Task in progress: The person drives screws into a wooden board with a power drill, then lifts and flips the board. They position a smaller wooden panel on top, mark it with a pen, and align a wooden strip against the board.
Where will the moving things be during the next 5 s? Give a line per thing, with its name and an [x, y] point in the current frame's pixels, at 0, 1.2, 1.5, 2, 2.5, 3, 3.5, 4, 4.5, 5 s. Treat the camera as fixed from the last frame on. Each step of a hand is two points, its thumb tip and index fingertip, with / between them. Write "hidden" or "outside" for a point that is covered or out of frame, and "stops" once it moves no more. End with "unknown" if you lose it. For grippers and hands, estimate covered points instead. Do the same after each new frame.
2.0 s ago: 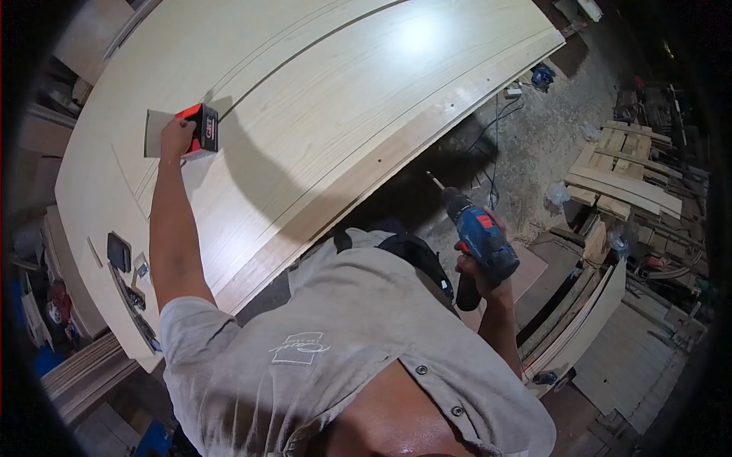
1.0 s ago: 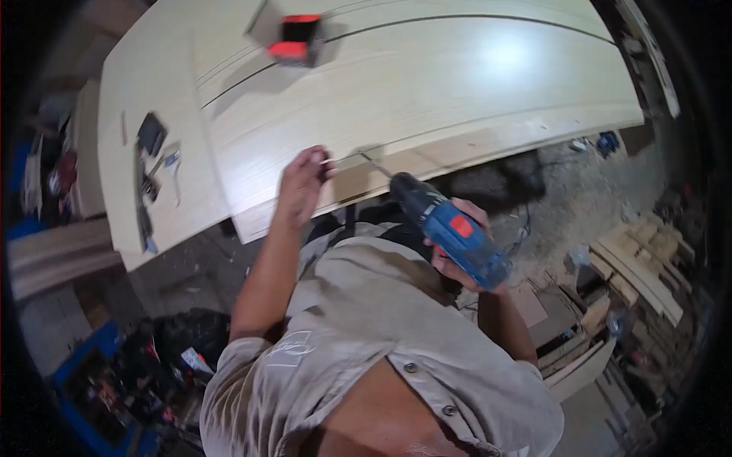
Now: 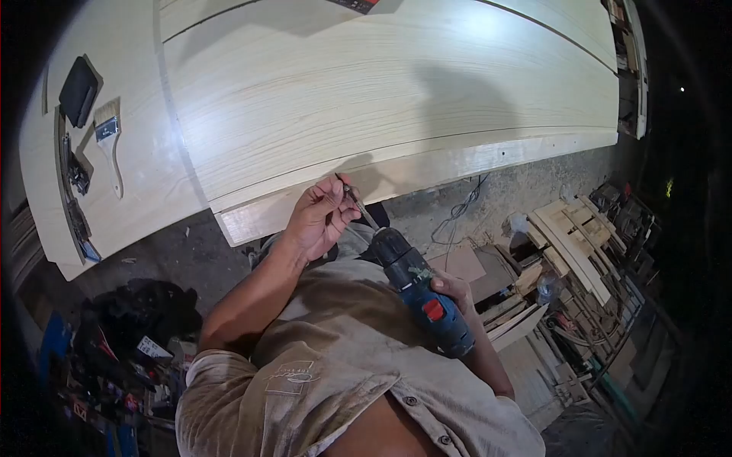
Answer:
blue cordless drill: [426, 295] [468, 275] [460, 273] [455, 271] [487, 261] [499, 249] [497, 241] [491, 232] [489, 224] [483, 230]
small black screw: [343, 183] [400, 168] [394, 179] [387, 181] [419, 178] [432, 172] [430, 172] stops
left hand: [336, 185]/[348, 180] [331, 214]/[326, 174] [329, 213]/[325, 173] [314, 208]/[324, 176] stops
right hand: [430, 279]/[413, 277] [484, 259]/[457, 266] [471, 261]/[452, 272] [436, 296]/[459, 247] [467, 290]/[491, 234] [480, 276]/[506, 219] [481, 268]/[493, 210] [477, 253]/[486, 197] [477, 251]/[482, 195] [475, 256]/[473, 200]

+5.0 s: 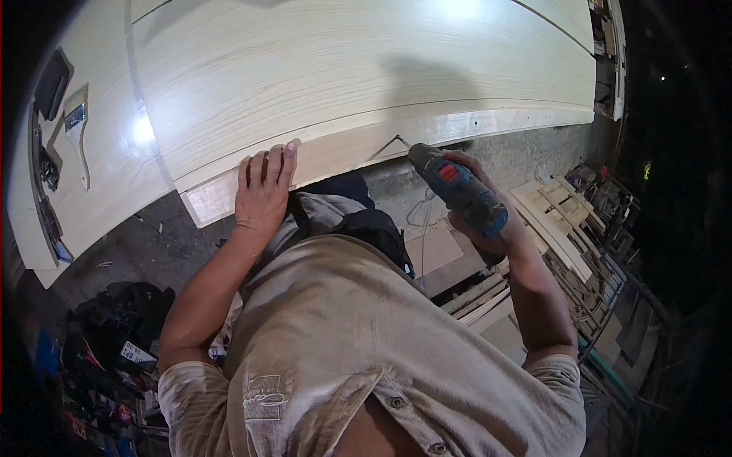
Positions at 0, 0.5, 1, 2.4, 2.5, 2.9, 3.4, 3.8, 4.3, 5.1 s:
blue cordless drill: [461, 192] [489, 222] [484, 245] [343, 286] [344, 284] [350, 284] [349, 291] [358, 279] [331, 274] [246, 306]
small black screw: hidden hidden hidden [265, 195] [262, 197] [274, 191] [263, 182] [262, 176] [252, 178] [216, 201]
left hand: [279, 179]/[288, 146] [309, 54]/[340, 25] outside [207, 213]/[214, 203] [203, 219]/[208, 211] [211, 215]/[220, 205] [210, 225]/[224, 212] [196, 208]/[194, 207] [198, 209]/[201, 202] [203, 211]/[199, 199]
right hand: [454, 220]/[448, 160] [471, 251]/[489, 197] [464, 263]/[491, 226] [337, 259]/[331, 277] [337, 258]/[332, 279] [347, 259]/[336, 279] [343, 270]/[335, 270] [356, 259]/[350, 266] [325, 249]/[327, 267] [265, 343]/[224, 273]

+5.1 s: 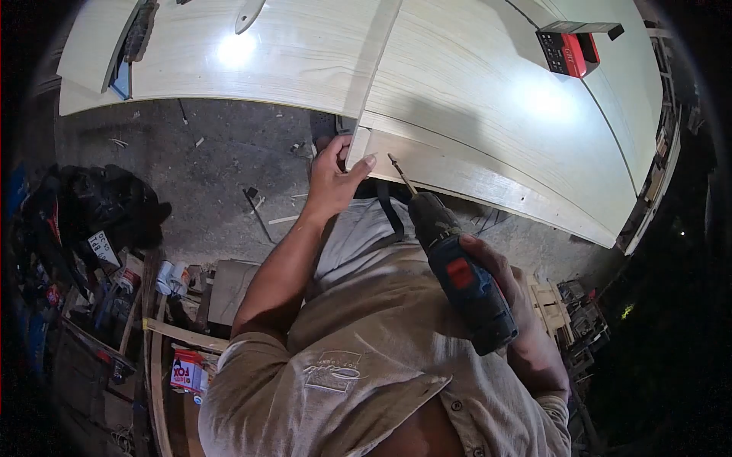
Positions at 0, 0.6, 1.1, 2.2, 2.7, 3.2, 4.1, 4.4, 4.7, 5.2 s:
blue cordless drill: [463, 274] [448, 261] [435, 253] [447, 257] [530, 265] [542, 270] [546, 286] [537, 270] [414, 213] [307, 30]
small black screw: [391, 159] [387, 157] [387, 154] [384, 152] stops
left hand: [372, 158]/[366, 144] [372, 158]/[364, 142] [373, 159]/[363, 143] [371, 159]/[362, 145] [336, 142]/[357, 118] [435, 189]/[469, 157] [438, 185]/[461, 157] [513, 270]/[517, 206] [376, 150]/[415, 143] [333, 45]/[317, 35]
right hand: [448, 315]/[464, 236] [435, 300]/[441, 211] [430, 282]/[426, 205] [462, 281]/[421, 207] [513, 287]/[533, 237] [525, 286]/[552, 254] [530, 297]/[559, 274] [497, 286]/[572, 266] [425, 294]/[480, 266] [564, 182]/[593, 163]

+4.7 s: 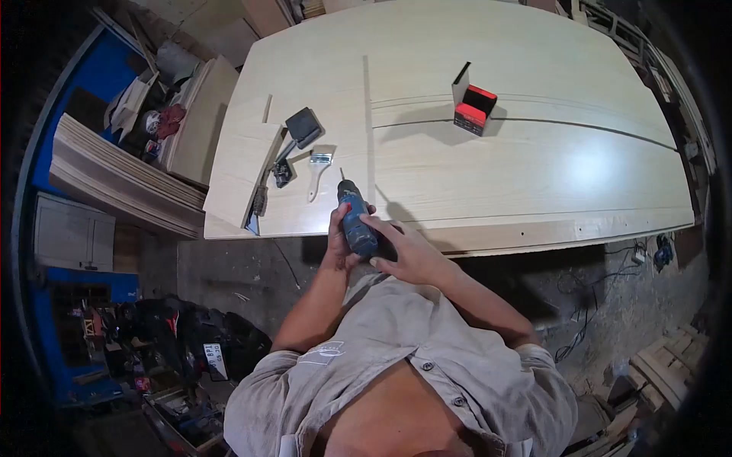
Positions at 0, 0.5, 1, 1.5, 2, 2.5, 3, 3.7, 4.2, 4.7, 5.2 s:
blue cordless drill: [357, 221] [338, 190] [332, 198] stops
red and black screw box: [474, 109] [474, 109] [475, 108] [438, 101] [335, 115] [343, 118] stops
long wooden board with edge strip: [532, 183] [532, 183] [532, 183] [532, 183] [532, 183] [532, 183] [532, 183] [532, 183] [532, 183] [596, 191] [608, 190]
left hand: [338, 204]/[366, 206] [349, 193]/[345, 192] [347, 197]/[326, 190] [301, 240]/[290, 235] [316, 301]/[313, 296] [374, 247]/[362, 232] [384, 244]/[380, 240] [386, 248]/[376, 241] [427, 168]/[425, 161] [555, 141]/[548, 125] [562, 140]/[546, 135]
right hand: [380, 262]/[366, 215] [472, 181]/[480, 154] [477, 133]/[486, 113] [439, 122]/[445, 117] [340, 132]/[341, 124] [465, 152]/[475, 149] [529, 334]/[530, 336] [582, 308]/[580, 309] [617, 248]/[608, 249] [639, 237]/[628, 238] [638, 231]/[625, 235]

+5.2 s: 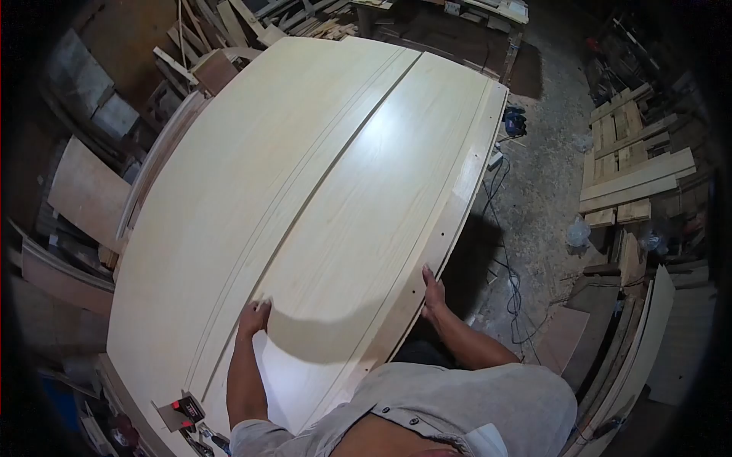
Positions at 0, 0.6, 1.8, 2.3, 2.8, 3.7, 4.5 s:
long wooden board with edge strip: [377, 223] [352, 244] [297, 249] [296, 266] [280, 288] [265, 307] [255, 349]
left hand: [270, 304]/[262, 305] [231, 353]/[217, 358] [214, 424]/[193, 423] [219, 404]/[209, 405] [205, 394]/[186, 384] [206, 413]/[189, 405] [213, 417]/[190, 416]
right hand: [424, 266]/[421, 270] [432, 274]/[409, 271] [376, 261]/[351, 258] [447, 256]/[443, 246] [467, 316]/[456, 308] [527, 293]/[511, 292] [388, 297]/[376, 292]

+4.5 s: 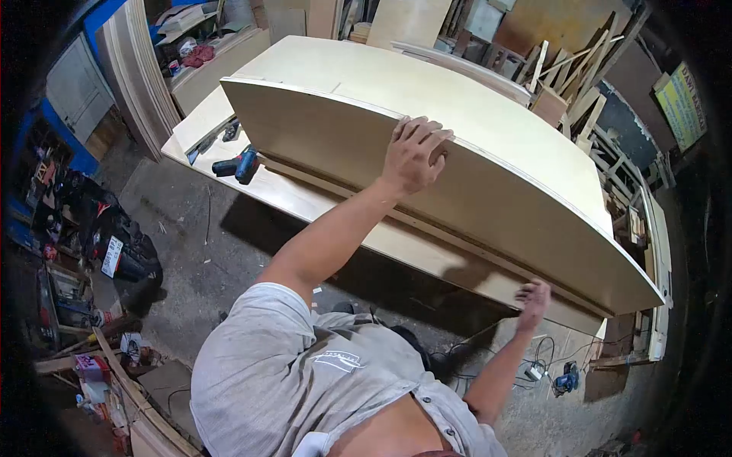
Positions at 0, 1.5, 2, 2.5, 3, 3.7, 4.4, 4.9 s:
long wooden board with edge strip: [435, 194] [542, 197] [563, 202] [554, 208] [534, 193] [465, 157] [473, 123] [514, 135]
left hand: [440, 155]/[450, 133] [430, 148]/[442, 134] [488, 162]/[484, 135] [499, 130]/[492, 120] [479, 115]/[467, 114] [434, 83]/[430, 85] [411, 117]/[409, 121] [419, 106]/[414, 111]
right hand: [544, 287]/[534, 281] [597, 249]/[608, 238] [598, 238]/[609, 231] [561, 272]/[559, 275] [528, 229]/[526, 244] [531, 212]/[525, 217] [539, 194]/[534, 194] [543, 176]/[542, 180]

